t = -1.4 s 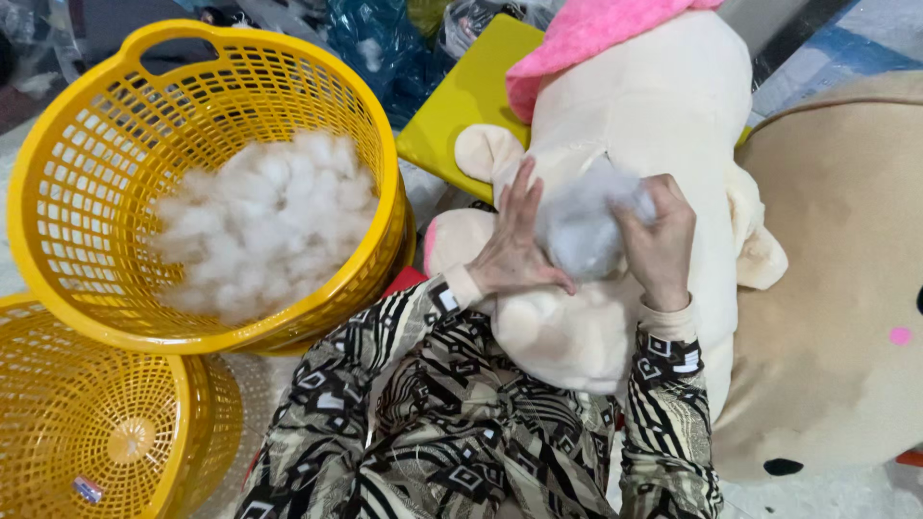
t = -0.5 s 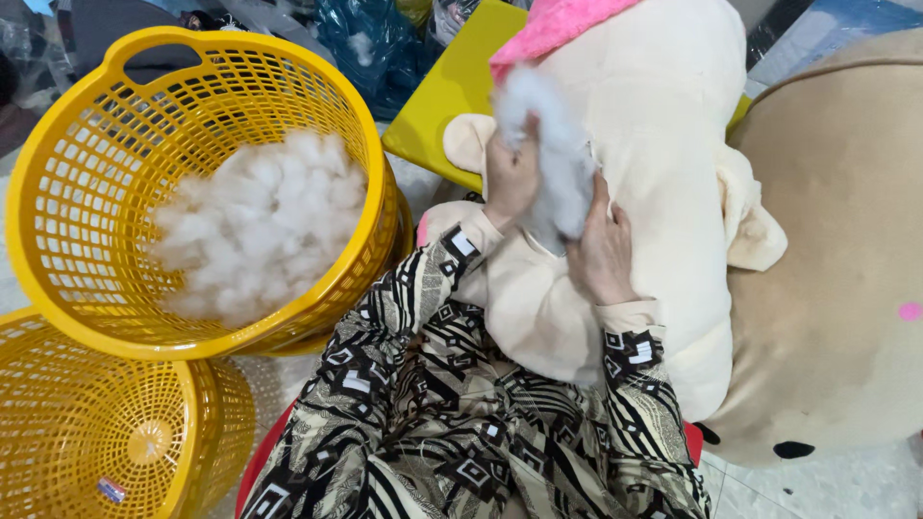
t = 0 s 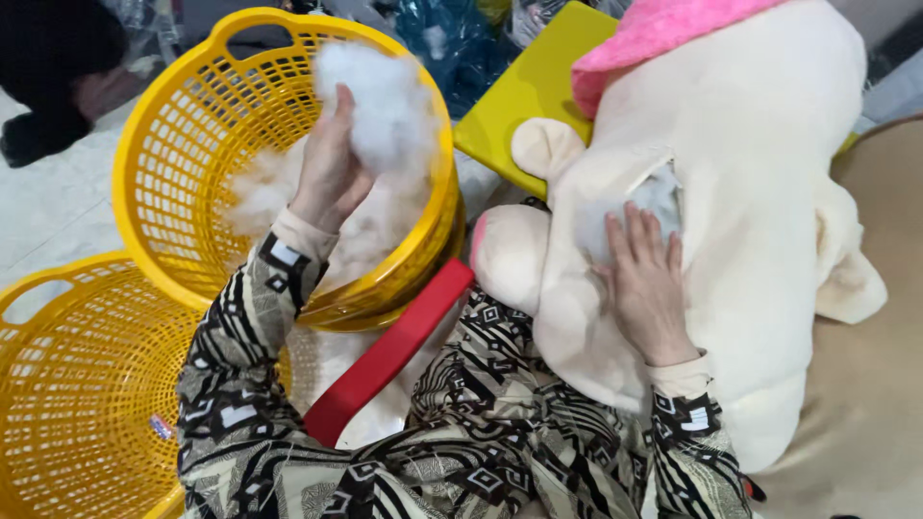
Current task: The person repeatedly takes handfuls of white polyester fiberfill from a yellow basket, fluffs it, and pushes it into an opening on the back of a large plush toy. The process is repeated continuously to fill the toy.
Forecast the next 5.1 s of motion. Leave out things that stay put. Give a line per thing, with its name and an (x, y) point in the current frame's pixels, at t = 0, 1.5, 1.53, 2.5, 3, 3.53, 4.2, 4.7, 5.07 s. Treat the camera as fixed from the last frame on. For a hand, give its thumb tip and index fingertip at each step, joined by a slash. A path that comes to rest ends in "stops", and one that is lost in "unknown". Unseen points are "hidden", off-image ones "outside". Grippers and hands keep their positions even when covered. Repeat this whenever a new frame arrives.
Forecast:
clump of white fiberfill: (375, 108) (297, 247) (295, 246) (370, 184) (321, 202) (328, 237) (314, 242) (328, 238) (341, 219)
left hand: (338, 96)/(374, 86) (295, 232)/(285, 218) (293, 231)/(282, 216) (230, 200)/(202, 172) (332, 230)/(277, 175) (337, 235)/(319, 201) (317, 230)/(300, 207) (283, 228)/(309, 204) (140, 227)/(149, 212)
right hand: (594, 273)/(616, 218) (376, 141)/(357, 107) (371, 156)/(355, 117) (373, 188)/(374, 163) (342, 212)/(344, 173) (353, 218)/(337, 204) (393, 214)/(381, 174) (328, 249)/(314, 231) (362, 226)/(358, 212)

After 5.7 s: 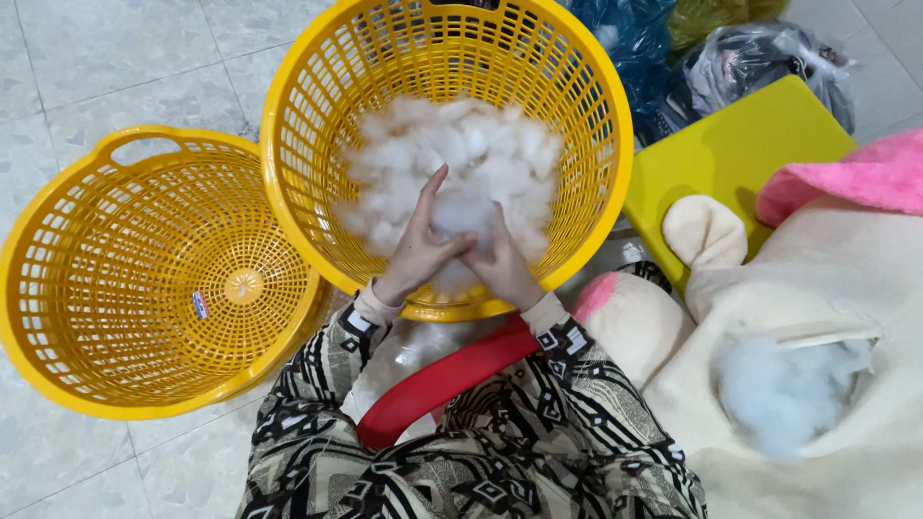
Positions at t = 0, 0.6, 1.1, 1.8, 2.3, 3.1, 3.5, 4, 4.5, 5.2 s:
clump of white fiberfill: (461, 223) (473, 227) (430, 234) (436, 224) (479, 236) (467, 242) (438, 223) (450, 229) (429, 230) (471, 235)
left hand: (468, 236)/(441, 173) (453, 226)/(456, 214) (422, 209)/(414, 187) (364, 211)/(381, 201) (445, 238)/(422, 179) (466, 250)/(466, 240) (431, 215)/(432, 198) (457, 239)/(457, 203) (346, 201)/(357, 180) (473, 261)/(464, 197)
right hand: (458, 250)/(484, 197) (576, 197)/(571, 182) (479, 227)/(492, 182) (474, 237)/(470, 227) (483, 223)/(490, 201) (615, 192)/(610, 186) (503, 223)/(501, 205) (466, 244)/(471, 232) (467, 256)/(473, 248) (482, 245)/(484, 235)

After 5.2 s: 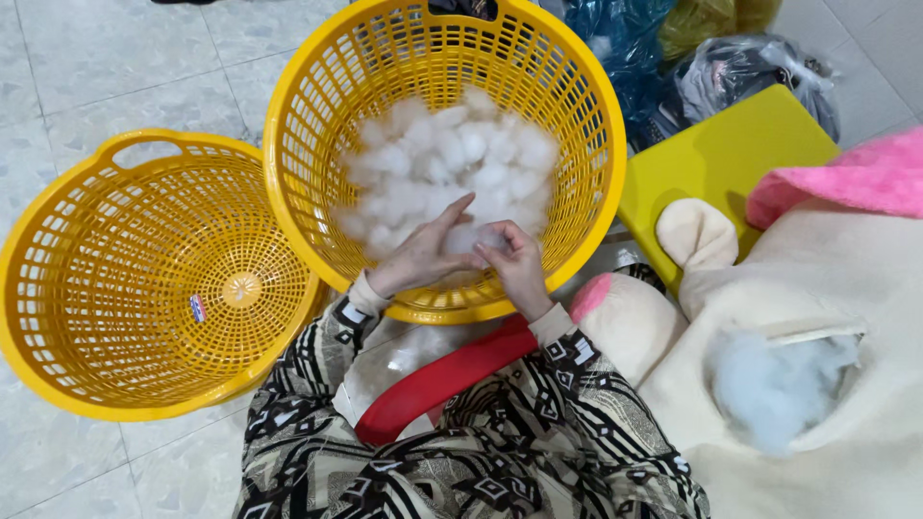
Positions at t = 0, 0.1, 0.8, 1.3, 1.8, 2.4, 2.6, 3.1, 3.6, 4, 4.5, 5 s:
clump of white fiberfill: (470, 239) (476, 258) (378, 195) hidden hidden hidden hidden hidden hidden hidden hidden hidden
clump of white fiberfill: (773, 388) (773, 388) (773, 388) (773, 388) (769, 384) (799, 390) (921, 462) outside (688, 261) (553, 207) (558, 214) (535, 217)
left hand: (472, 265)/(463, 202) (476, 246)/(477, 248) (384, 188)/(377, 166) (502, 252)/(507, 175) (721, 427)/(749, 308) (683, 436)/(740, 353) (685, 434)/(744, 351) (721, 457)/(760, 312) (657, 289)/(656, 243) (524, 241)/(521, 146) (540, 232)/(538, 180) (425, 198)/(443, 167)
right hand: (481, 249)/(483, 239) (482, 241)/(485, 237) (492, 251)/(487, 206) (711, 377)/(724, 346) (776, 424)/(852, 389) (861, 447)/(879, 424) outside outside (708, 355)/(765, 304) (548, 255)/(552, 222) (543, 221)/(552, 191) (536, 216)/(552, 194)

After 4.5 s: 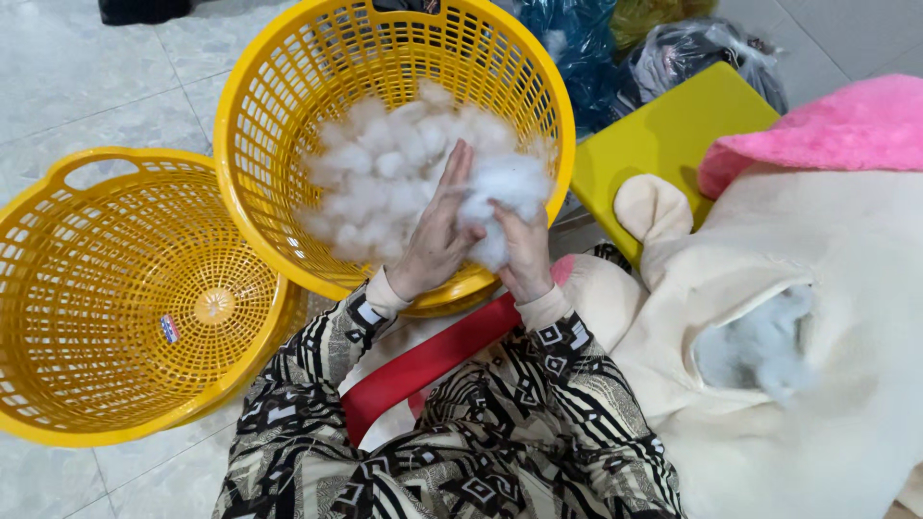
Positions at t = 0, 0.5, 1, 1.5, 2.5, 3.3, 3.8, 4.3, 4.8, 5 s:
clump of white fiberfill: (505, 199) (482, 204) (492, 207) (454, 209) (423, 229) (412, 219) (413, 243) (446, 231) (428, 231) (430, 231)
left hand: (482, 217)/(475, 167) (357, 196)/(369, 163) (277, 161)/(258, 116) (439, 223)/(414, 140) (404, 249)/(403, 228) (397, 248)/(384, 199) (365, 215)/(367, 202) (352, 189)/(344, 143) (437, 243)/(403, 171) (439, 239)/(435, 199)
right hand: (492, 207)/(498, 177) (488, 203)/(501, 180) (486, 210)/(502, 184) (478, 215)/(468, 194) (502, 175)/(494, 161) (432, 224)/(446, 160) (428, 248)/(414, 224) (445, 219)/(450, 194) (434, 240)/(440, 192) (447, 250)/(451, 186)

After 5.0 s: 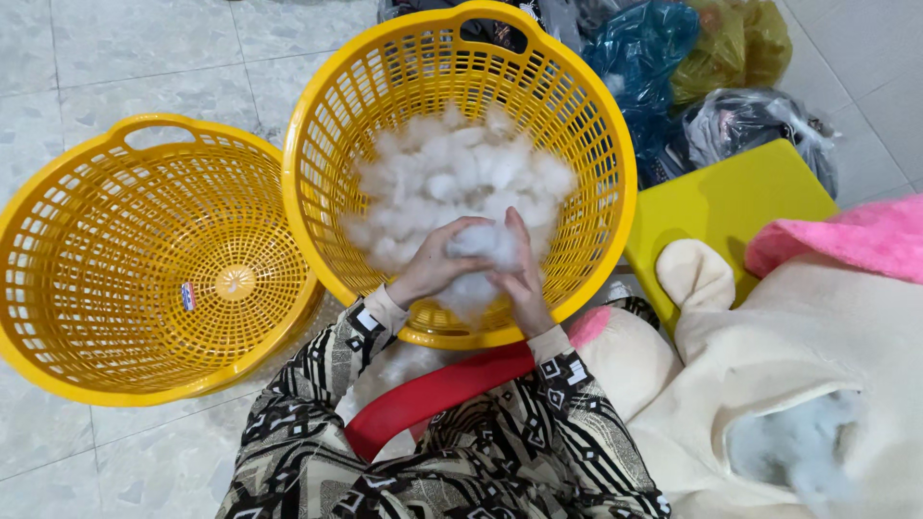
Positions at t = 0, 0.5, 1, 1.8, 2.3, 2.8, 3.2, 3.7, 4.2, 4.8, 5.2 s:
clump of white fiberfill: (480, 257) (492, 275) (483, 247) (484, 264) (506, 237) (472, 236) (464, 240) (433, 220) (461, 252) (513, 240) (512, 244)
left hand: (489, 267)/(492, 226) (490, 272)/(489, 254) (474, 242)/(467, 217) (469, 248)/(469, 234) (343, 182)/(356, 154) (481, 245)/(459, 194) (469, 245)/(462, 206) (433, 217)/(418, 192) (435, 228)/(453, 228) (308, 178)/(320, 171) (437, 208)/(435, 151)
right hand: (493, 279)/(511, 217) (518, 252)/(518, 252) (570, 208)/(561, 170) (483, 268)/(489, 243) (520, 231)/(518, 222) (470, 280)/(487, 236) (487, 271)/(523, 228) (762, 226)/(760, 240) (456, 275)/(481, 219) (495, 257)/(499, 248) (499, 252)/(509, 235)

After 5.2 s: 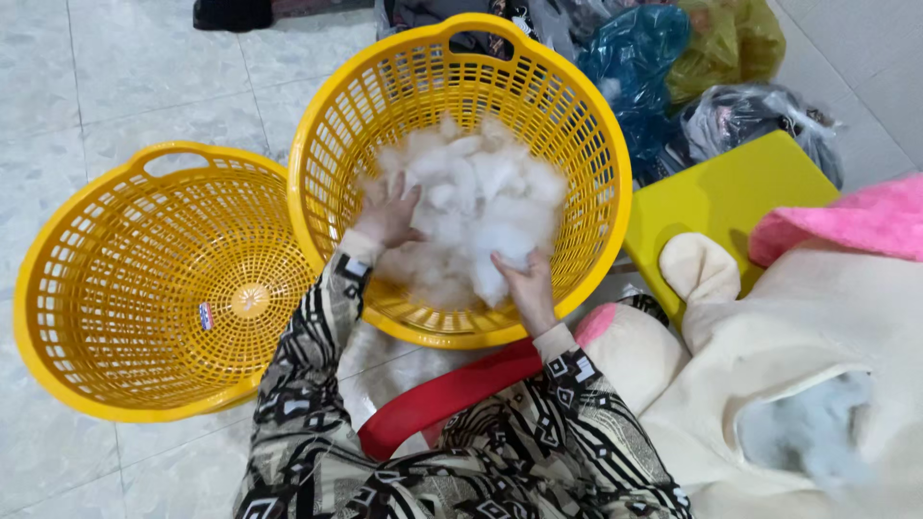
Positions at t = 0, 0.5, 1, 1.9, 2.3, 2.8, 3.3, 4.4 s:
clump of white fiberfill: (506, 245) (466, 256) (484, 270) (471, 258) (463, 270) (434, 266) (475, 272) (457, 234)
left hand: (432, 215)/(425, 160) (467, 245)/(470, 223) (464, 251)/(473, 245) (470, 271)/(470, 227) (455, 271)/(463, 257) (416, 251)/(423, 222) (462, 258)/(457, 235) (474, 255)/(467, 206)
right hand: (494, 254)/(503, 236) (484, 262)/(499, 225) (475, 264)/(472, 251) (476, 253)/(486, 222) (567, 200)/(554, 215) (479, 248)/(492, 204) (467, 270)/(466, 251) (491, 281)/(498, 228)

